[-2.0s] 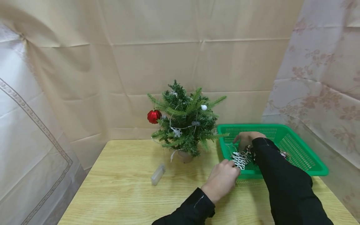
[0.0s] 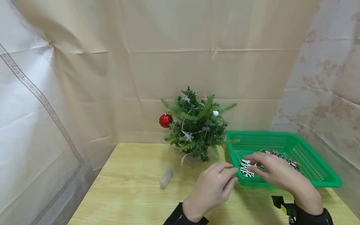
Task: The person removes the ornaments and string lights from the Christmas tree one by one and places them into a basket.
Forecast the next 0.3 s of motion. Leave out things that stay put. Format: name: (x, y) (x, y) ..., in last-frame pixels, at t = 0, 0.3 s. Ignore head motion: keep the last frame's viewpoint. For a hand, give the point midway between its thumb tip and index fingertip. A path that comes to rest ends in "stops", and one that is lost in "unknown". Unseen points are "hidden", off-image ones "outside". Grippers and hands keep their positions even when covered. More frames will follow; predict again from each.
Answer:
left hand: (237, 173) (188, 142)
right hand: (245, 164) (215, 138)

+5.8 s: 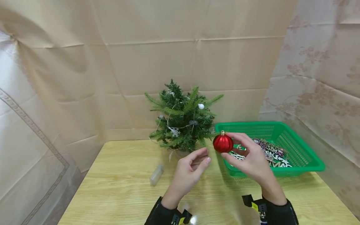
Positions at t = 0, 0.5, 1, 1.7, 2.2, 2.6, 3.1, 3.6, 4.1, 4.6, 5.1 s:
red ball ornament: (223, 143) (251, 111) (233, 126) (236, 142) (234, 143) stops
left hand: (210, 154) (237, 171) (234, 170) (232, 171) (233, 171) (234, 172) (235, 173) (234, 173) (234, 174) (221, 161) (168, 126)
right hand: (224, 144) (252, 112) (233, 126) (235, 141) (233, 142) (232, 138) (226, 131) (236, 137) (236, 141) (234, 131) (216, 118)

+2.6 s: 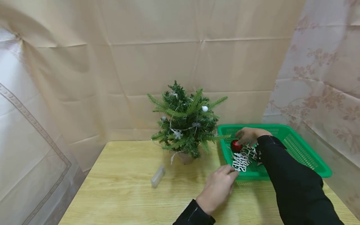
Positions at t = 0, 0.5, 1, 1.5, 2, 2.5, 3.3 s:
left hand: (238, 176) (238, 177) (237, 177) (237, 178) (224, 165) (171, 128) (173, 120)
right hand: (236, 141) (230, 134) (240, 140) (240, 144) (238, 134) (220, 120) (216, 117)

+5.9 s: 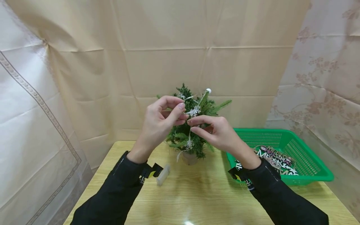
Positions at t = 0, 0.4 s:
right hand: (191, 127) (198, 117)

